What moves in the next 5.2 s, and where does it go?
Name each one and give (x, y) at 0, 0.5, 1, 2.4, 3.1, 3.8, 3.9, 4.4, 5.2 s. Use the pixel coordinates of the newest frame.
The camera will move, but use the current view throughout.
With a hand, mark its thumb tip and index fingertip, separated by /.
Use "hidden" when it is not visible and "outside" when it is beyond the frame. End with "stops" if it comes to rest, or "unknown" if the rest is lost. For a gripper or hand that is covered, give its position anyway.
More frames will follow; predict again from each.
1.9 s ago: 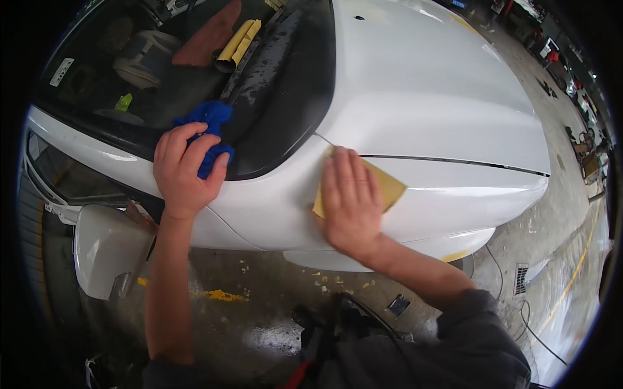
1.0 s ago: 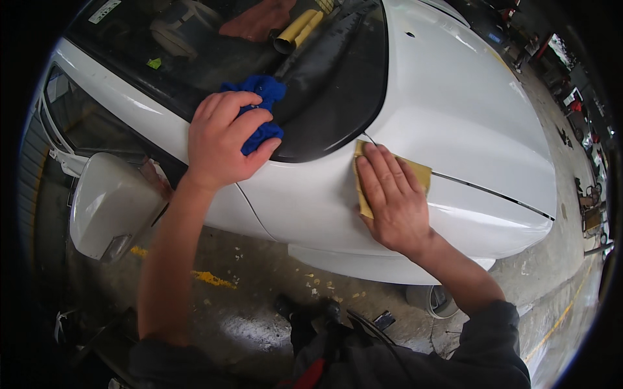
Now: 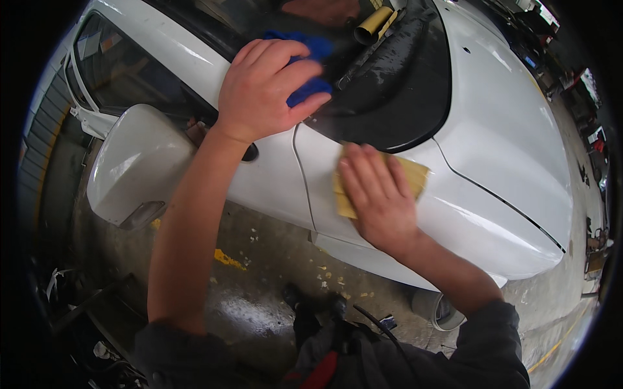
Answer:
yellow sandpaper sheet: (380, 183) (357, 169) (361, 176) (431, 182) (387, 178) (358, 173) (417, 199) (467, 229) (368, 189)
left hand: (314, 93)/(315, 72) (320, 90)/(317, 70) (320, 93)/(316, 71) (305, 90)/(312, 68) (308, 91)/(312, 71) (306, 90)/(311, 68) (301, 92)/(307, 70) (299, 93)/(305, 72) (317, 90)/(318, 69)
right hand: (354, 203)/(347, 162) (327, 193)/(317, 146) (334, 197)/(322, 153) (398, 198)/(409, 153) (364, 205)/(356, 157) (337, 192)/(324, 149) (393, 219)/(394, 178) (439, 232)/(454, 207) (353, 204)/(333, 169)

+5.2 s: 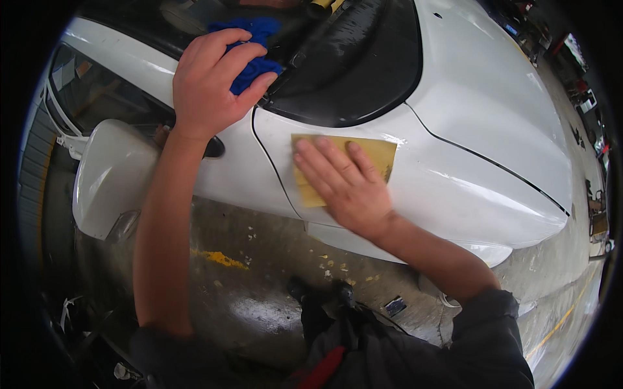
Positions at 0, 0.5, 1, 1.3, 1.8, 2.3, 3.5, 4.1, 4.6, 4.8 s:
yellow sandpaper sheet: (343, 169) (385, 166) (434, 285) (365, 367) outside outside (456, 359) (475, 270) (496, 279) (488, 315)
blue cloth: (250, 53) (301, 57) (395, 267) (343, 333) outside (272, 380) (426, 341) (432, 258) (458, 276) (454, 311)
white car door with side mirror: (122, 124) (122, 124) (122, 124) (122, 124) (138, 146) (149, 168) (152, 264) (161, 301) (166, 265) (153, 271)
left hand: (266, 74)/(260, 52) (329, 77)/(310, 75) (255, 271)/(265, 257) (103, 173)/(93, 164) (105, 162)/(99, 152) (102, 197)/(93, 191) (133, 353)/(124, 350) (151, 372)/(141, 378) (146, 373)/(135, 374) (140, 359)/(128, 362)
right hand: (330, 188)/(300, 154) (365, 209)/(359, 158) (424, 282)/(415, 264) (360, 361)/(363, 341) outside outside (451, 360)/(449, 343) (463, 268)/(449, 258) (487, 278)/(471, 271) (483, 311)/(468, 303)

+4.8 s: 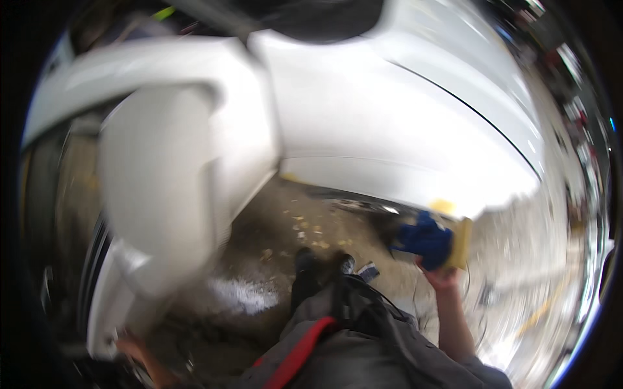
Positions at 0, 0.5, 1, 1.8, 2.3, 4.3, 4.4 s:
yellow sandpaper sheet: (460, 243) (434, 275) (410, 245) (466, 259) (527, 133) (336, 128) (336, 128)
blue cloth: (425, 240) (421, 274) (418, 252) (456, 262) (504, 153) (401, 72) (402, 72)
white car door with side mirror: (131, 233) (195, 210) stops
left hand: (117, 328)/(106, 333) (370, 252)/(371, 245) (372, 265)/(367, 262) (411, 274)/(408, 268) (440, 197)/(430, 167) (355, 117)/(333, 98) (357, 117)/(331, 99)
right hand: (454, 240)/(438, 231) (435, 278)/(429, 270) (416, 245)/(412, 247) (464, 259)/(458, 253) (532, 130)/(524, 129) (406, 83)/(402, 66) (406, 83)/(402, 66)

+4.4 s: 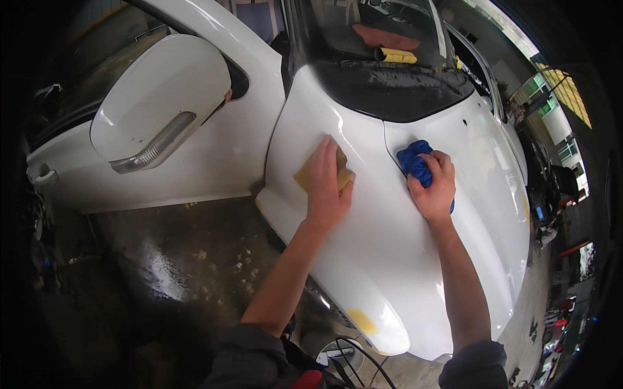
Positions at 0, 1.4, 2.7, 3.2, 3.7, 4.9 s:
yellow sandpaper sheet: (323, 170) (317, 143) (298, 124) (301, 124) (301, 113) (339, 181)
left hand: (348, 176)/(337, 142) (351, 137)/(328, 112) (324, 110)/(302, 93) (330, 109)/(304, 92) (327, 106)/(306, 88) (375, 187)/(356, 153)

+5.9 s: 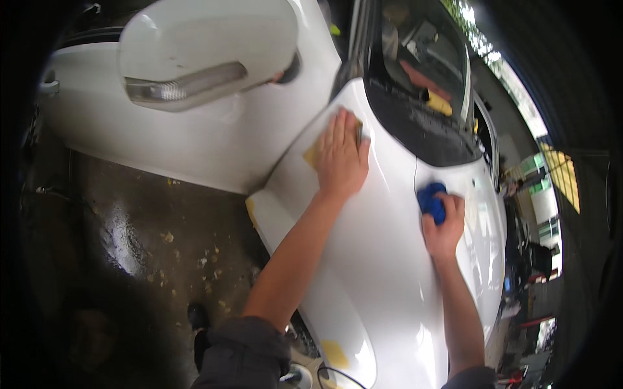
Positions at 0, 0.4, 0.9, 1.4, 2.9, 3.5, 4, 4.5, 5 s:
yellow sandpaper sheet: (332, 145) (337, 135) (353, 210) (374, 266) (304, 178) (353, 240) (350, 199) (317, 159) (323, 206)
left hand: (368, 157)/(351, 128) (371, 140)/(355, 114) (391, 216)/(370, 181) (400, 274)/(399, 242) (328, 172)/(302, 152) (386, 261)/(377, 227) (382, 212)/(371, 177) (347, 167)/(334, 134) (351, 218)/(340, 186)

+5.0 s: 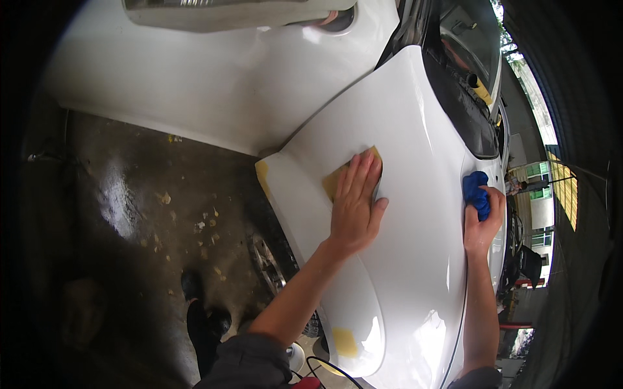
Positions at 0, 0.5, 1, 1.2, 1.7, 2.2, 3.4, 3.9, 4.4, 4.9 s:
yellow sandpaper sheet: (353, 178) (354, 113) (345, 147) (349, 108) (339, 138) (356, 107) (385, 211) (371, 194) (349, 145) (390, 211)
blue cloth: (477, 194) (467, 158) (453, 132) (453, 130) (454, 134) (454, 134) (455, 128) stops
left hand: (384, 197)/(377, 157) (391, 120)/(379, 87) (377, 159)/(361, 124) (386, 117)/(372, 83) (369, 145)/(350, 114) (387, 118)/(378, 78) (425, 234)/(418, 191) (403, 211)/(400, 171) (389, 157)/(368, 119) (424, 236)/(424, 196)
right hand: (475, 207)/(482, 189) (464, 171)/(471, 150) (452, 151)/(456, 130) (451, 151)/(457, 130) (452, 154)/(458, 133) (453, 153)/(458, 130) (455, 147)/(459, 125) (456, 143)/(460, 124) stops

